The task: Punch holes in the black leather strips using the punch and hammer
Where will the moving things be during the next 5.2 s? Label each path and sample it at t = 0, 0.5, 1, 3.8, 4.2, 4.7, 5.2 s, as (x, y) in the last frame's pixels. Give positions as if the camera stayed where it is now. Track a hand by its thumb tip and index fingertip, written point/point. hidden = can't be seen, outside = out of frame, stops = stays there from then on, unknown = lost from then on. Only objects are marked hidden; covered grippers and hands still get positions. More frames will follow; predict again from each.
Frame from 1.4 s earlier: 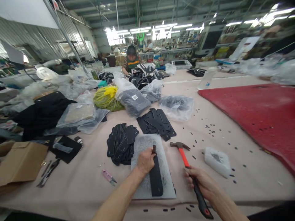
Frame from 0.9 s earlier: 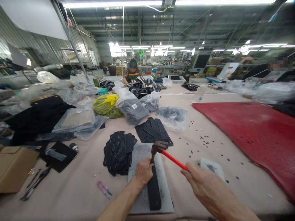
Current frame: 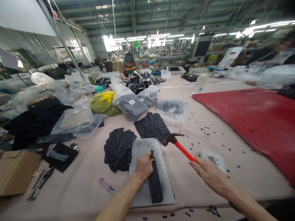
red and black claw hammer: (194, 160) (191, 171) stops
metal slot punch: (152, 154) (151, 154) (138, 154) (143, 158) (134, 158) (136, 150) (142, 153)
black leather strip: (155, 181) (155, 181) (155, 181) (155, 181) (150, 165) (147, 150) (149, 150)
left hand: (151, 159)/(153, 159) (151, 157)/(153, 158) (143, 159)/(144, 160) (145, 163)/(148, 161) (139, 160)/(142, 159) (141, 155)/(143, 154) (146, 157)/(149, 156)
right hand: (192, 162)/(198, 172) (152, 185)/(153, 164) (153, 204)/(152, 174) (179, 220)/(176, 200) (153, 179)/(152, 163) (152, 164)/(151, 152) (154, 165)/(152, 152)

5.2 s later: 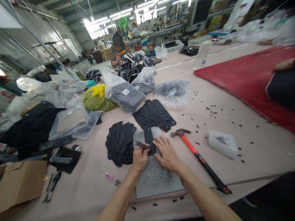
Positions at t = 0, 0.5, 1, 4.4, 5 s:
metal slot punch: (142, 145) (143, 146) (148, 146) (137, 139) (140, 142)
left hand: (147, 149)/(150, 147) (148, 148)/(151, 146) (149, 149)/(152, 146) (145, 143)/(146, 142) (143, 147)/(146, 145)
right hand: (157, 155)/(153, 142) (158, 154)/(154, 142) (157, 154)/(154, 142) (154, 154)/(153, 149) (156, 153)/(152, 150)

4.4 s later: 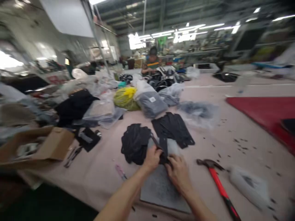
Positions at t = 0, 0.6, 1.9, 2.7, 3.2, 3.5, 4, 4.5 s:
metal slot punch: (156, 142) (157, 147) (155, 147) (149, 153) (148, 152) (148, 152) (148, 152) (159, 147)
black leather strip: (164, 150) (165, 149) (165, 151) (163, 137) hidden hidden hidden hidden
black leather strip: hidden hidden hidden hidden (144, 139) (153, 135) (169, 181) (167, 175)
left hand: (162, 149)/(163, 149) (160, 152)/(162, 152) (160, 153)/(162, 153) (152, 157)/(155, 156) (152, 156)/(155, 154) (152, 157)/(155, 156) (153, 156)/(154, 158) (163, 151)/(165, 152)
right hand: (169, 163)/(169, 158) (170, 163)/(167, 159) (197, 193)/(196, 192) (165, 141)/(167, 142) (145, 138)/(151, 142) (155, 139)/(157, 143) (173, 193)/(174, 177) (172, 186)/(173, 171)

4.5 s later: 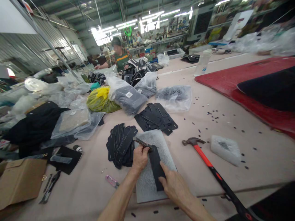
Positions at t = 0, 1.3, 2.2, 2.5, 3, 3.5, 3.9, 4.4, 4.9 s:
red and black claw hammer: (211, 167) (211, 167) (200, 143) (212, 132) (192, 156) (200, 155) (203, 160) stops
metal slot punch: (143, 144) (151, 145) (153, 144) (152, 143) (154, 144) (151, 144) (139, 138) (145, 147) (144, 147)
right hand: (163, 176)/(161, 162) (171, 169)/(171, 161) (194, 152)/(198, 157) (198, 146)/(199, 149) (190, 158)/(197, 164) (189, 157)/(188, 151) (159, 166)/(156, 159) (156, 156)/(153, 150) (157, 154)/(153, 148)

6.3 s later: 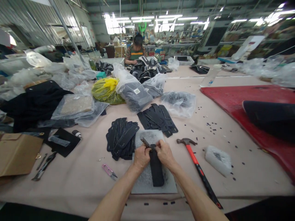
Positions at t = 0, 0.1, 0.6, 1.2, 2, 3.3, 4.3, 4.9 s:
red and black claw hammer: (197, 165) (197, 165) (197, 165) (197, 165) (197, 165) (197, 165) (195, 158) (194, 166)
metal slot punch: (146, 143) (146, 143) (147, 144) (148, 140) (150, 142) (156, 144) (156, 147) (151, 143)
left hand: (148, 148)/(150, 147) (147, 148)/(149, 147) (147, 148)/(150, 148) (150, 145)/(153, 144) (153, 145)/(155, 144) (153, 148)/(156, 148) (154, 148)/(156, 148) (152, 147)/(155, 145)
right hand: (158, 147)/(156, 146) (158, 147)/(157, 146) (156, 150)/(152, 147) (158, 167)/(153, 158) (160, 165)/(155, 156) (192, 157)/(194, 161) (191, 160)/(194, 163) (165, 159)/(162, 152)

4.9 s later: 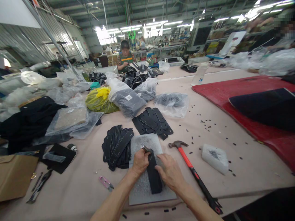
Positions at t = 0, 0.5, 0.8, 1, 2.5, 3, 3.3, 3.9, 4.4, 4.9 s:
metal slot punch: (146, 149) (137, 150) (136, 150) (133, 150) outside outside outside outside outside (80, 207)
left hand: (147, 152)/(150, 150) (141, 153)/(144, 153) (140, 153)/(143, 152) (138, 153)/(140, 153) outside outside outside outside outside (89, 212)/(88, 207)
right hand: (161, 165)/(158, 157) (153, 159)/(151, 154) (151, 156)/(149, 157) (152, 160)/(150, 162) unknown

